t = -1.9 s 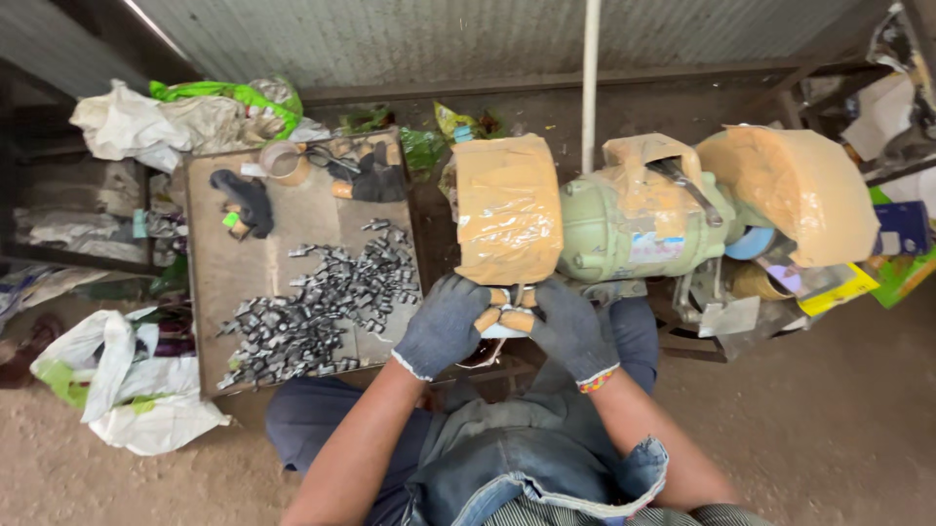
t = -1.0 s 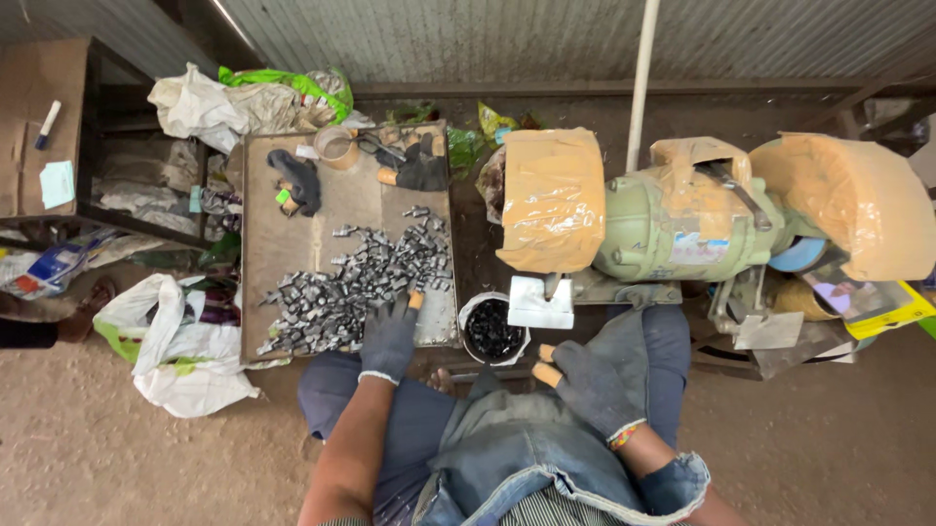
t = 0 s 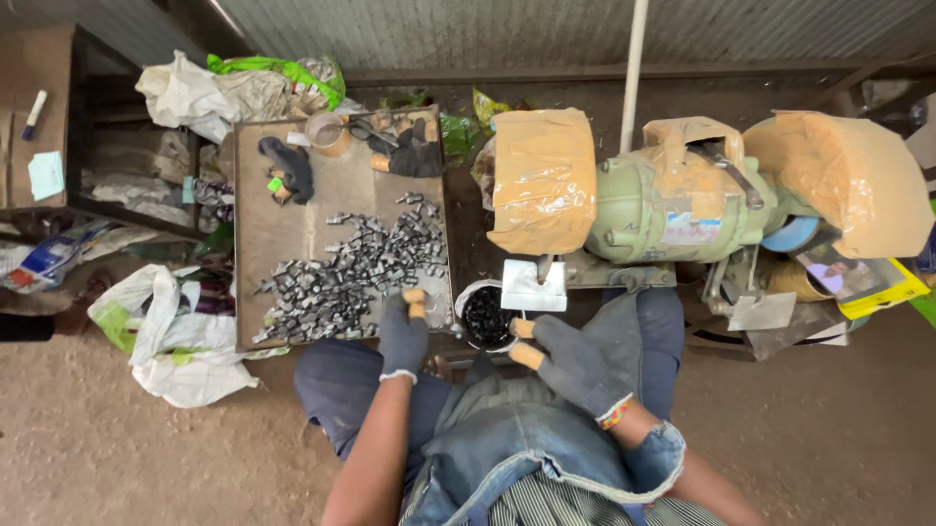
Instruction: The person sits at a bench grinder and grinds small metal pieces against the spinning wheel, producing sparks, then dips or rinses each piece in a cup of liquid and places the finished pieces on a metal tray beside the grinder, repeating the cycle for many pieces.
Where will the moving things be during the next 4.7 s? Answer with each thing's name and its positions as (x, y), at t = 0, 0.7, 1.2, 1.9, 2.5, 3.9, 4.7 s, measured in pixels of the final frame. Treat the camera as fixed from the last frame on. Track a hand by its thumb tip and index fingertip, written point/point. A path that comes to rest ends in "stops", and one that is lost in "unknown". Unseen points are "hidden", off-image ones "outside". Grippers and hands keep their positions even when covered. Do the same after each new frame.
bunch of small metal pieces: (398, 241) (380, 235) (387, 278) (408, 294) stops
small metal piece: hidden hidden hidden hidden hidden (543, 285) (522, 282)
left hand: (419, 289)/(421, 278) (422, 212)/(373, 178) (428, 285)/(418, 255) (445, 196)/(417, 172) (434, 248)/(412, 246) (536, 294)/(527, 270) (511, 290)/(506, 280)
right hand: (516, 356)/(518, 330) (558, 361)/(566, 338) (580, 350)/(594, 333) (574, 343)/(588, 328) (577, 351)/(591, 337) (544, 300)/(554, 283) (527, 292)/(545, 280)

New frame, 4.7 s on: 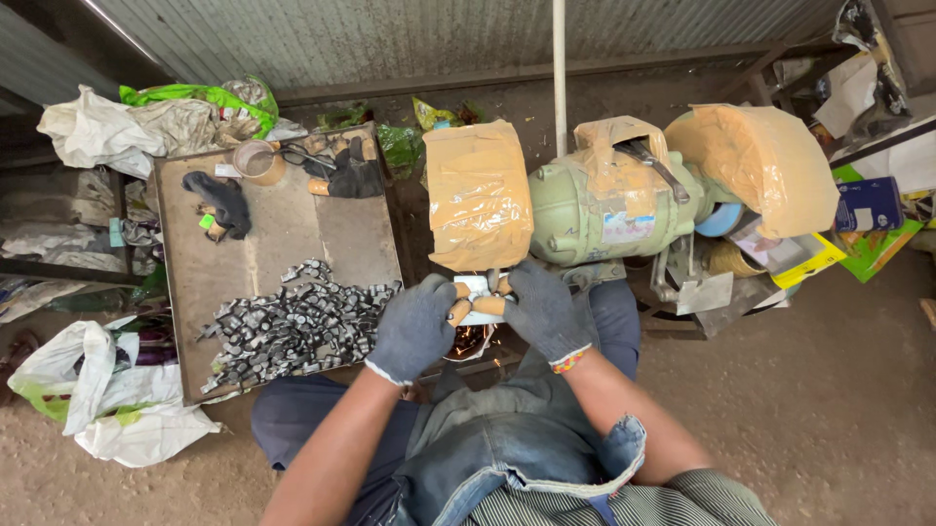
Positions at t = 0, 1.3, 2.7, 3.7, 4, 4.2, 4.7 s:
small metal piece: hidden hidden hidden (492, 300) (490, 295) (483, 290) (485, 343)
left hand: (464, 306)/(459, 295) (481, 320)/(458, 286) (434, 348)/(433, 331) (484, 310)/(469, 285) (475, 304)/(474, 290) (467, 300)/(466, 285) (469, 359)/(464, 338)
right hand: (479, 307)/(496, 291) (500, 329)/(503, 301) (491, 359)/(497, 337) (497, 316)/(502, 294) (488, 308)/(492, 285) (483, 302)/(493, 280) (488, 356)/(499, 330)

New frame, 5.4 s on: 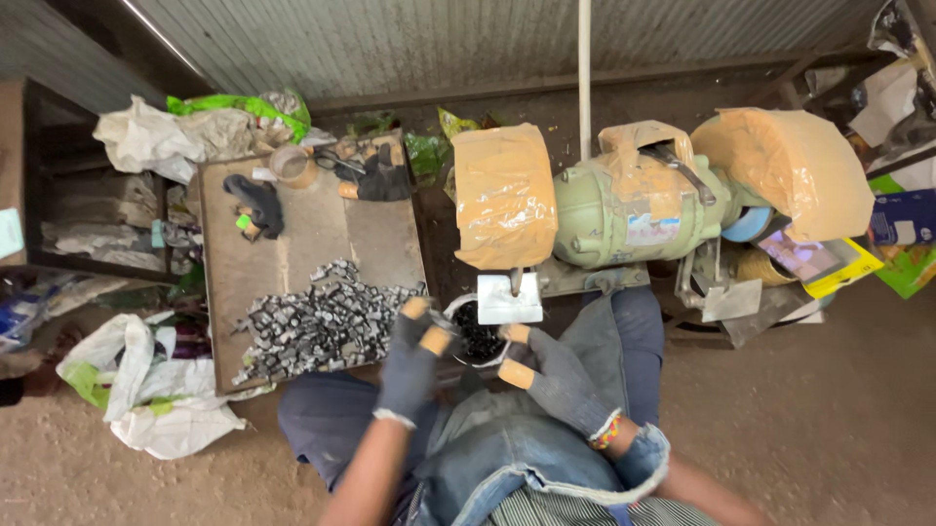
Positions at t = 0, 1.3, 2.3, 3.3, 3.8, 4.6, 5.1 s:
small metal piece: (437, 320) (499, 290) hidden hidden hidden hidden hidden
small metal piece: hidden hidden (508, 338) (498, 290) hidden hidden hidden
left hand: (451, 325)/(435, 295) (486, 302)/(483, 287) (493, 343)/(496, 333) (482, 303)/(484, 286) (421, 334)/(420, 309) (420, 297)/(408, 271) (497, 336)/(488, 310)
right hand: (504, 371)/(506, 340) (501, 301)/(519, 285) (512, 350)/(517, 324) (500, 301)/(515, 284) (511, 366)/(522, 351) (505, 373)/(510, 351) (518, 326)/(521, 315)

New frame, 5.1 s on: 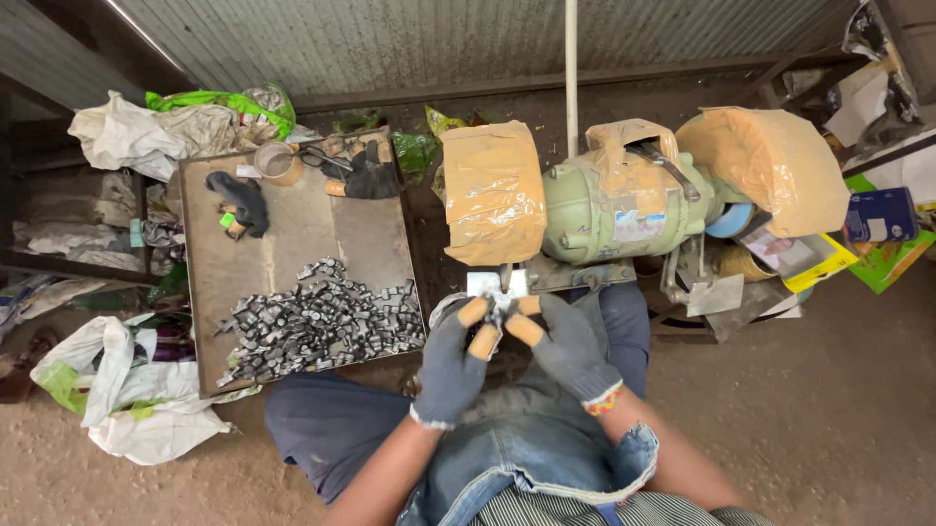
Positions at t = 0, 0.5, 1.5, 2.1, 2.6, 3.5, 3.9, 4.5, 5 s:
small metal piece: (499, 313) (502, 318) (504, 288) (497, 285) (502, 348) hidden hidden hidden hidden
small metal piece: hidden hidden hidden hidden hidden (489, 326) (506, 288) (494, 288) hidden
left hand: (490, 332)/(481, 306) (496, 333)/(494, 301) (494, 294)/(491, 276) (473, 298)/(474, 287) (489, 360)/(482, 342) (485, 332)/(478, 314) (493, 296)/(489, 281) (478, 298)/(474, 285) (441, 338)/(423, 322)
right hand: (511, 321)/(514, 311) (511, 332)/(514, 316) (509, 303)/(518, 284) (496, 299)/(504, 281) (504, 354)/(511, 329) (501, 339)/(500, 311) (507, 303)/(512, 281) (491, 298)/(503, 279) (499, 362)/(508, 344)

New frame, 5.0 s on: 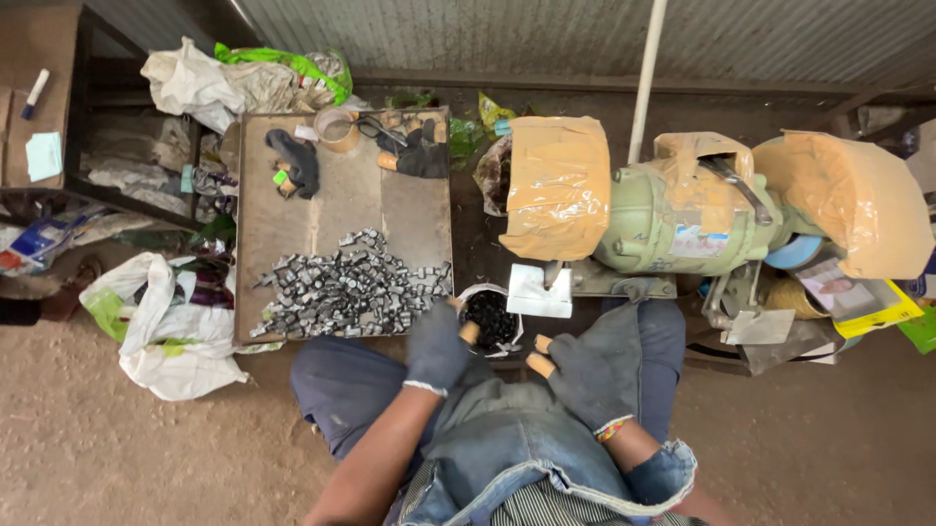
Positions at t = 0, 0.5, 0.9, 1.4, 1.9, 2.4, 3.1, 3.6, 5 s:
small metal piece: hidden (472, 323) (549, 298) (548, 288) (533, 294) hidden hidden hidden hidden
small metal piece: hidden hidden hidden hidden hidden hidden (482, 312) (551, 297) hidden
left hand: (477, 328)/(460, 308) (474, 329)/(474, 309) (535, 306)/(528, 275) (535, 298)/(530, 283) (519, 311)/(516, 293) (464, 288)/(449, 271) (493, 320)/(487, 292) (541, 309)/(534, 281) (478, 333)/(470, 300)
right hand: (531, 361)/(542, 344) (530, 355)/(539, 328) (561, 313)/(572, 292) (551, 301)/(553, 279) (537, 307)/(553, 290) (537, 362)/(550, 348) (532, 359)/(540, 336) (558, 313)/(567, 293) (536, 359)/(541, 344)

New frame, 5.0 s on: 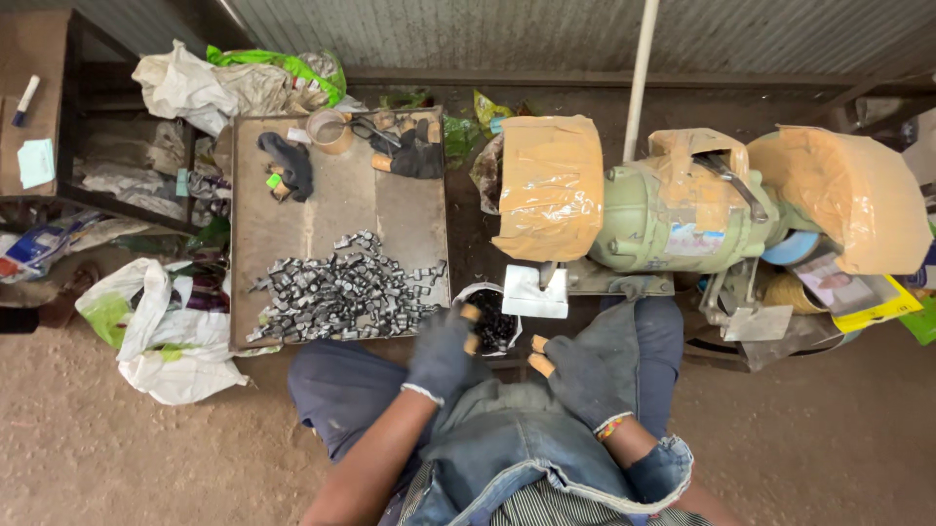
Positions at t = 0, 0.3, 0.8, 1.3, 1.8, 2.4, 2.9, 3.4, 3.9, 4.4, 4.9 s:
small metal piece: hidden hidden hidden hidden hidden hidden hidden (456, 322) (538, 307) (544, 290) (533, 287)
left hand: (475, 335)/(467, 302) (441, 320)/(444, 297) (523, 324)/(518, 299) (526, 297)/(528, 283) (515, 303)/(509, 287) (442, 335)/(452, 301) (469, 324)/(471, 312) (448, 333)/(459, 318) (529, 319)/(524, 295) (525, 293)/(520, 283) (512, 295)/(516, 280)
right hand: (534, 361)/(539, 345) (534, 362)/(538, 345) (541, 324)/(547, 305) (539, 301)/(548, 280) (530, 297)/(548, 283) (531, 368)/(539, 354) (520, 352)/(537, 331) (538, 369)/(552, 352) (546, 326)/(553, 309) (545, 304)/(549, 280) (529, 301)/(546, 283)

